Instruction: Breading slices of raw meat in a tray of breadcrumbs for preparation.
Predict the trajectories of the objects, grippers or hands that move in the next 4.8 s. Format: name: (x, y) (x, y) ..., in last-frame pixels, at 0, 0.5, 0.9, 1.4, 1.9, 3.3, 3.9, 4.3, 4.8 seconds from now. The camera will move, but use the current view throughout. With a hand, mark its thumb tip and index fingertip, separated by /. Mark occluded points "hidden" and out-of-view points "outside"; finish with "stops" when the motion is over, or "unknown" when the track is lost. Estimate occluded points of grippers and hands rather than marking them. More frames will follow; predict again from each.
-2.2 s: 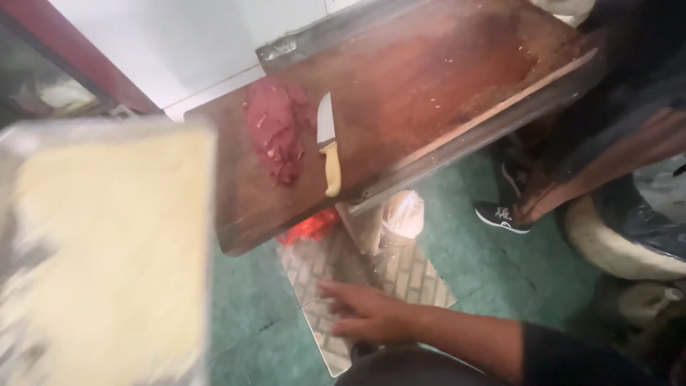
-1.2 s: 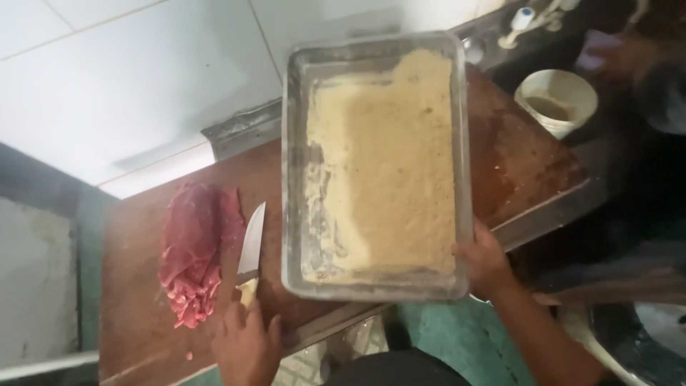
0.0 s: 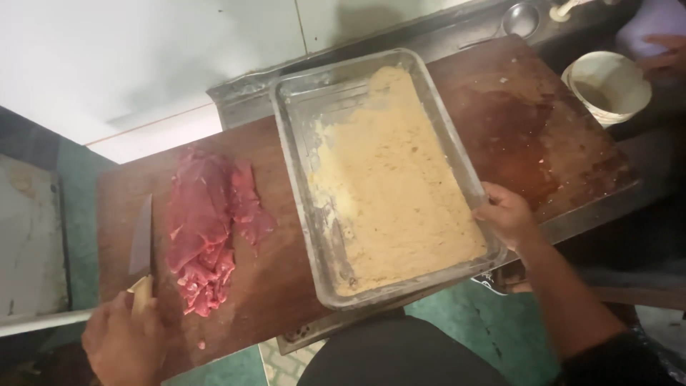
metal tray of breadcrumbs: (386, 178) (360, 134) (367, 171) (366, 165) (367, 167) (381, 170) stops
knife with cream handle: (141, 277) (142, 271) (142, 271) (142, 271) (142, 271) (143, 269) (316, 171) (365, 125) (372, 132)
left hand: (149, 304)/(125, 294) (240, 260)/(227, 234) (383, 110)/(384, 82) (420, 151)/(416, 145) (431, 226)/(429, 222) (191, 268)/(183, 267) (312, 206)/(310, 179) (367, 152)/(364, 127) (370, 158)/(367, 136)
right hand: (480, 217)/(472, 189) (469, 211)/(472, 193) (449, 224)/(452, 208) (454, 222)/(449, 207) (453, 225)/(453, 208) (474, 217)/(476, 196) (464, 218)/(463, 172) (461, 217)/(456, 171) (461, 216)/(456, 172)

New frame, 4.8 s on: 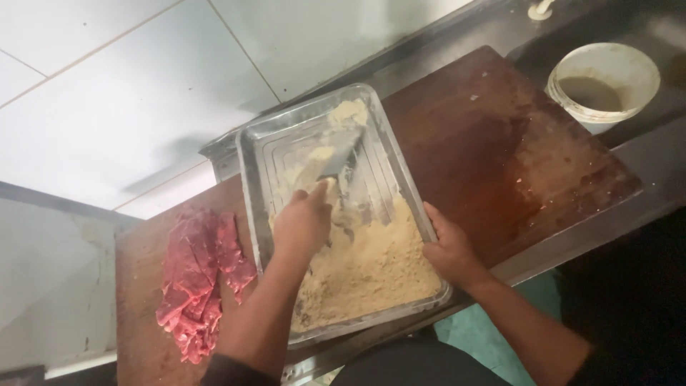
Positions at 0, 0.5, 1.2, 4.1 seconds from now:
metal tray of breadcrumbs: (343, 214) (339, 216) (317, 209) (317, 209)
knife with cream handle: (329, 178) (333, 172) (295, 260) (292, 319)
left hand: (326, 205)/(324, 183) (336, 197)/(327, 174) (295, 311)/(289, 282) (298, 377)/(281, 343)
right hand: (426, 253)/(420, 206) (425, 254)/(419, 207) (345, 137)/(345, 132) (345, 118)/(346, 119)

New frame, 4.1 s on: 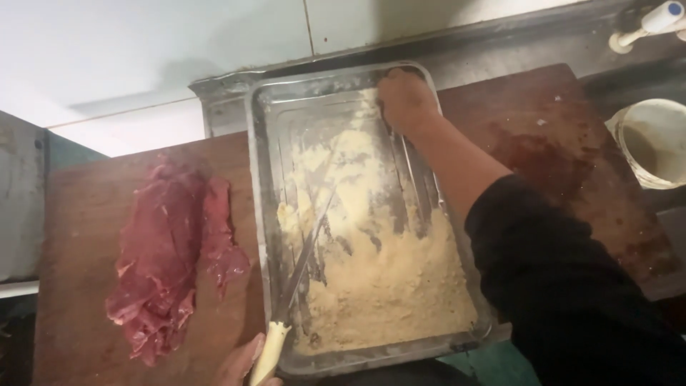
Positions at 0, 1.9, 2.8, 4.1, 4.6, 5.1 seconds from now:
metal tray of breadcrumbs: (367, 220) (367, 220) (352, 225) (360, 199) stops
knife with cream handle: (282, 320) hidden (502, 231) (538, 220) stops
handful of breadcrumb clumps: hidden hidden hidden (420, 278) (398, 282) (446, 273)
right hand: (391, 103)/(392, 104) (609, 359)/(627, 351) (493, 268)/(493, 238) (408, 241)/(404, 249) (408, 238)/(389, 268) (439, 232)/(425, 250)

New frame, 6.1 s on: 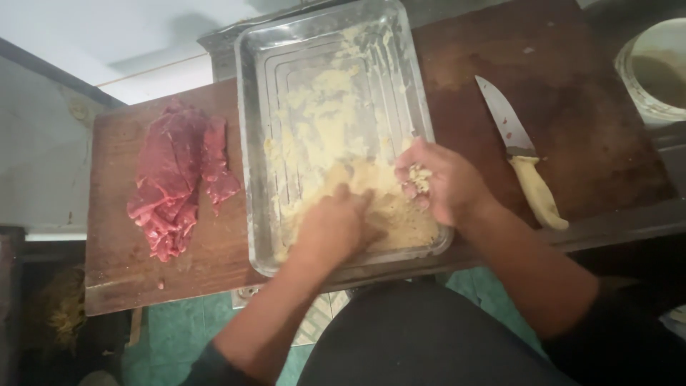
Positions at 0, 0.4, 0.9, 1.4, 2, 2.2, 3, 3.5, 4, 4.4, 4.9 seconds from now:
handful of breadcrumb clumps: (419, 179) (425, 174) (403, 177) (384, 193) (377, 204) (391, 198) (450, 174) (417, 175) (375, 189) (393, 187) (396, 186)
left hand: (376, 226)/(367, 192) (339, 204)/(346, 202) (321, 206)/(331, 198) (297, 242)/(293, 236) (334, 214)/(340, 201) (343, 205)/(345, 192) (372, 211)/(375, 203) (326, 206)/(337, 199) (349, 191)/(358, 172) (327, 223)/(330, 218) (312, 214)/(323, 208)
right hand: (410, 143)/(402, 162) (424, 139)/(409, 157) (394, 151)/(385, 165) (385, 153)/(366, 180) (375, 164)/(362, 187) (392, 160)/(373, 181) (469, 131)/(432, 151) (423, 132)/(399, 155) (380, 152)/(363, 180) (393, 145)/(373, 172) (386, 152)/(373, 173)

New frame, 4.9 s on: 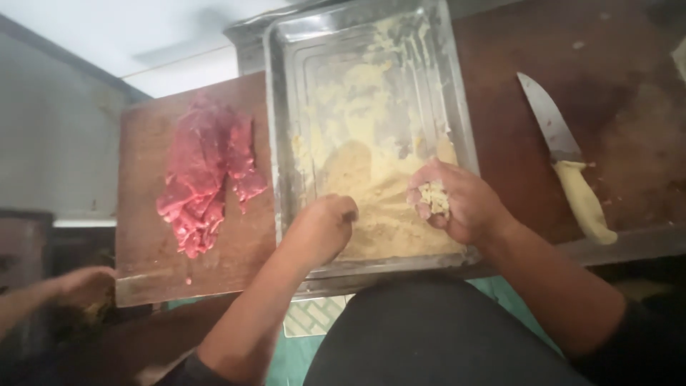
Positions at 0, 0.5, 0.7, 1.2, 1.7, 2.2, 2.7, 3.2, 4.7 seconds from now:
handful of breadcrumb clumps: (434, 197) (432, 203) (460, 188) (484, 192) (454, 209) (480, 186) (510, 192) (471, 188) (480, 176)
left hand: (345, 225)/(356, 218) (356, 186)/(349, 174) (402, 224)/(392, 206) (373, 202)/(385, 200) (392, 210)/(397, 201) (378, 254)/(372, 235) (378, 219)/(380, 210) (380, 223)/(381, 214) (399, 89)/(398, 86)
right hand: (425, 162)/(409, 183) (427, 169)/(410, 186) (474, 147)/(440, 170) (502, 149)/(464, 175) (447, 172)/(432, 190) (486, 141)/(454, 169) (515, 143)/(481, 173) (474, 153)/(450, 178) (499, 140)/(461, 157)

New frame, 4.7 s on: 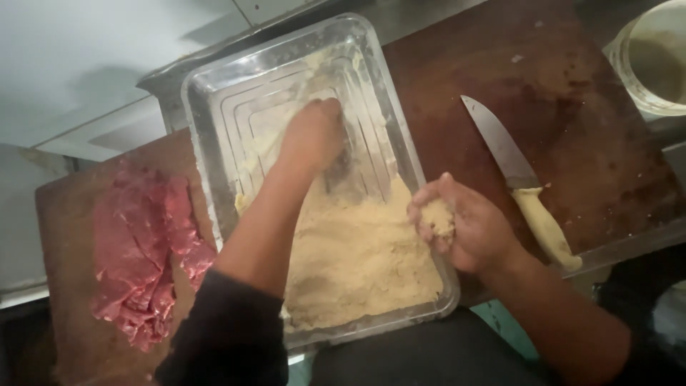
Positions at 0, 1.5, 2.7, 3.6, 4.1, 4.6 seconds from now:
handful of breadcrumb clumps: (437, 218) (418, 259) (431, 259) (464, 257) (458, 249) (447, 253)
left hand: (339, 127)/(338, 121) (358, 277)/(364, 254) (346, 299)/(351, 276) (315, 285)/(321, 274) (378, 248)/(375, 257) (400, 274)/(407, 255)
right hand: (451, 176)/(415, 198) (420, 214)/(399, 242) (438, 210)/(414, 244) (477, 208)/(439, 232) (473, 204)/(434, 232) (458, 205)/(432, 245)

